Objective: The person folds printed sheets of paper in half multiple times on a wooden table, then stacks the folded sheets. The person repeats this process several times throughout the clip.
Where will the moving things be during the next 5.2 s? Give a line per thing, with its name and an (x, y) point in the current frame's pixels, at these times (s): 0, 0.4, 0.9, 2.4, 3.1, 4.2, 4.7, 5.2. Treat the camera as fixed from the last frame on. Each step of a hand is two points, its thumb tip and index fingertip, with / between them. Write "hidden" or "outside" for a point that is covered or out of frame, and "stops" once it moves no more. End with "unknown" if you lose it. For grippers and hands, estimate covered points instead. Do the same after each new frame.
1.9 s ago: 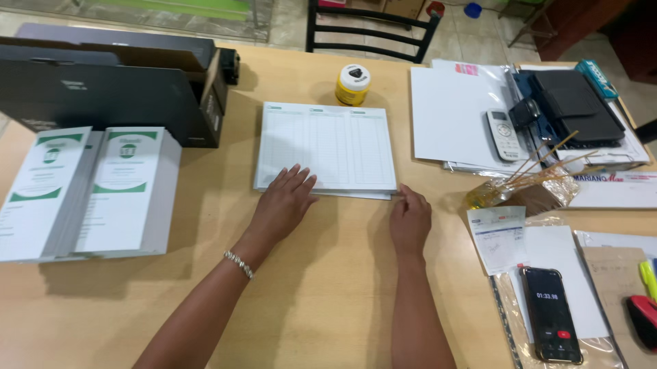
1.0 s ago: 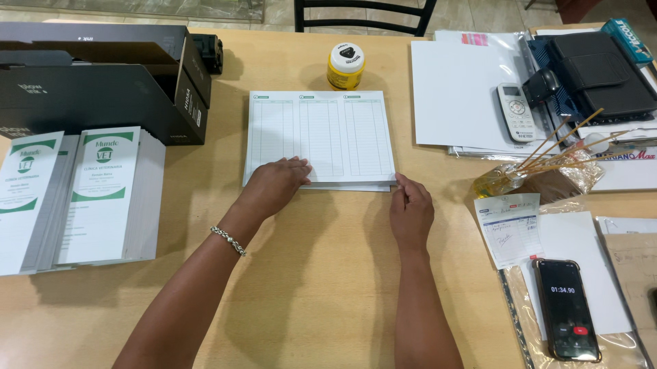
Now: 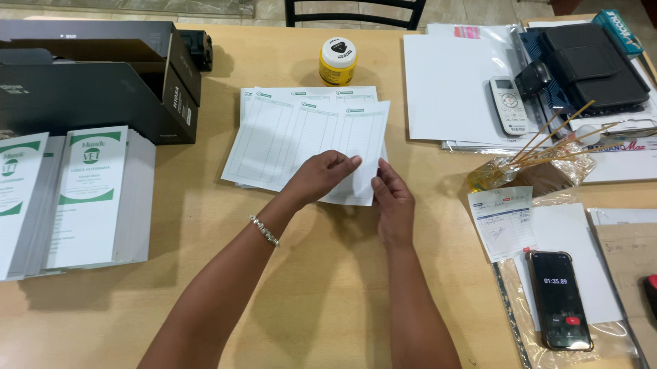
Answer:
green and white printed sheet: (308, 148) (300, 146) (302, 145) (271, 316) (283, 310) (281, 294) stops
left hand: (360, 158)/(349, 167) (368, 164)/(347, 167) (363, 160)/(347, 166) outside outside/(325, 364) (303, 363)/(319, 343) stops
right hand: (373, 179)/(383, 159) (356, 182)/(364, 162) (358, 182)/(364, 163) (353, 339)/(358, 344) (347, 337)/(344, 338) (346, 277)/(339, 261) stops

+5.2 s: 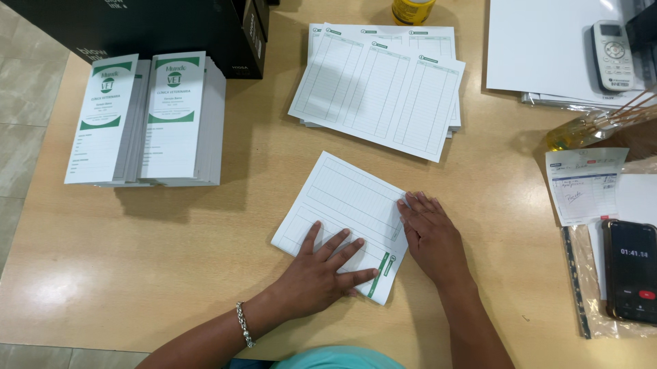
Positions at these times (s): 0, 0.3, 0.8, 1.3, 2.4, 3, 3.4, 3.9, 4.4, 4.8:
green and white printed sheet: (343, 227) (343, 226) (342, 225) (341, 225) (325, 198) (338, 202) stops
left hand: (360, 292)/(375, 274) (361, 292)/(375, 273) (361, 291)/(378, 270) (359, 290)/(375, 269) (376, 271)/(363, 211) (389, 279)/(378, 230) (362, 249)/(374, 229) (360, 249)/(374, 229) (360, 250)/(374, 227) (358, 245)/(373, 227)
right hand: (406, 220)/(400, 203) (408, 220)/(400, 203) (407, 219)/(399, 202) (407, 220)/(399, 203) (371, 262)/(365, 241) (423, 206)/(422, 198) (422, 191)/(427, 192) (394, 236)/(401, 239) (398, 214)/(401, 218) (366, 277)/(371, 279)

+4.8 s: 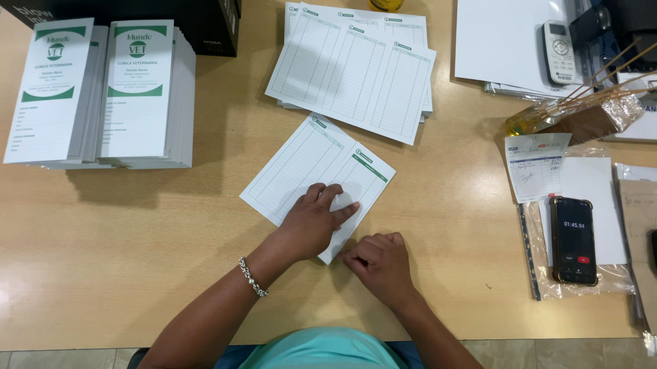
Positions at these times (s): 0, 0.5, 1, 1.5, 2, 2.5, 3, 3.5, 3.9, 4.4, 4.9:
green and white printed sheet: (317, 188) (317, 187) (317, 187) (334, 210) (333, 204) (330, 211) (302, 220) (299, 229) (285, 226) (316, 210) (315, 210)
left hand: (337, 226)/(352, 209) (336, 222)/(355, 205) (341, 229)/(355, 208) (334, 249)/(326, 237) (334, 248)/(324, 199) (327, 252)/(323, 205) (297, 240)/(258, 186) (287, 210)/(291, 210) (313, 219)/(313, 217) (338, 242)/(316, 177) (336, 239)/(318, 178)
right hand: (345, 257)/(350, 259) (325, 274)/(337, 286) (325, 281)/(327, 284) (356, 219)/(383, 173) (357, 202)/(390, 175) (361, 220)/(352, 190) (315, 244)/(310, 212) (294, 262)/(295, 229) (323, 229)/(327, 179) (341, 230)/(348, 209) (338, 195)/(340, 182)

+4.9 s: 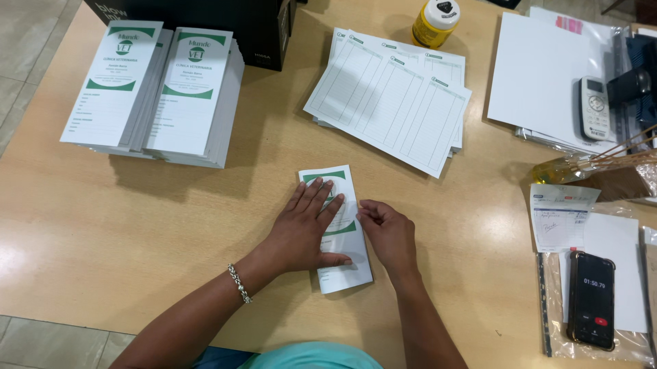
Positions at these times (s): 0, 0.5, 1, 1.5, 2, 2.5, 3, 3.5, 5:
green and white printed sheet: (335, 229) (336, 227) (336, 227) (334, 227) (337, 192) (337, 196) stops
left hand: (352, 261)/(342, 198) (354, 258)/(345, 196) (353, 259)/(345, 196) (352, 258)/(343, 197) (340, 210)/(309, 184) (337, 229)/(343, 211) (337, 227)/(343, 211) (331, 221)/(343, 209) (332, 225)/(346, 207)
right hand: (359, 217)/(362, 205) (365, 213)/(368, 204) (369, 213)/(376, 208) (365, 215)/(371, 210) (349, 237)/(350, 221) (361, 219)/(366, 223) (415, 181)/(420, 189) (355, 224)/(362, 228) (324, 258)/(323, 263)

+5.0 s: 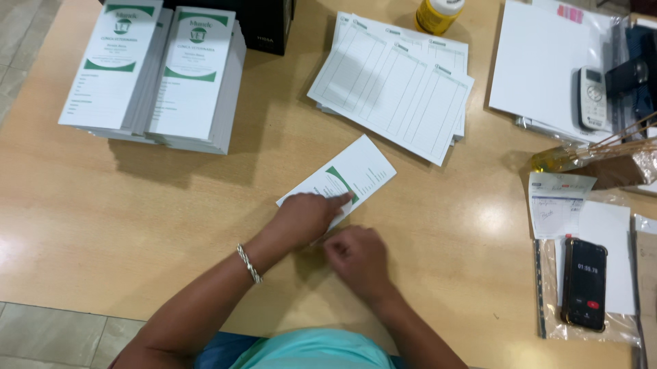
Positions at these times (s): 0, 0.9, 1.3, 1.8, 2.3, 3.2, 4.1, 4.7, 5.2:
green and white printed sheet: (338, 186) (314, 170) (194, 61) (195, 79) (189, 77) stops
green and white printed sheet: (392, 89) (392, 89) (392, 89) (392, 89) (392, 89) (395, 82) (389, 169) (373, 198) (367, 197)
left hand: (336, 212)/(350, 194) (320, 232)/(329, 206) (190, 143)/(198, 134) (219, 149)/(205, 120) (213, 143)/(201, 116) (426, 144)/(425, 141) (336, 168)/(322, 187) (383, 289)/(411, 257) (371, 293)/(395, 251)
right hand: (329, 244)/(328, 250) (333, 199)/(344, 194) (345, 208)/(339, 206) (349, 219)/(342, 220) (379, 200)/(375, 201) (472, 152)/(475, 146) (439, 222)/(446, 214) (420, 241)/(408, 226) (424, 180)/(421, 170)

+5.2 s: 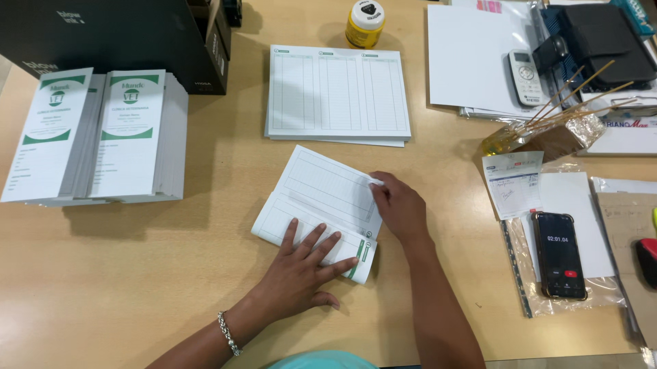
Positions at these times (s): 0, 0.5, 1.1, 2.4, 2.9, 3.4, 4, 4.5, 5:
left hand: (342, 308)/(356, 261) (342, 280)/(355, 254) (339, 267)/(353, 251) stops

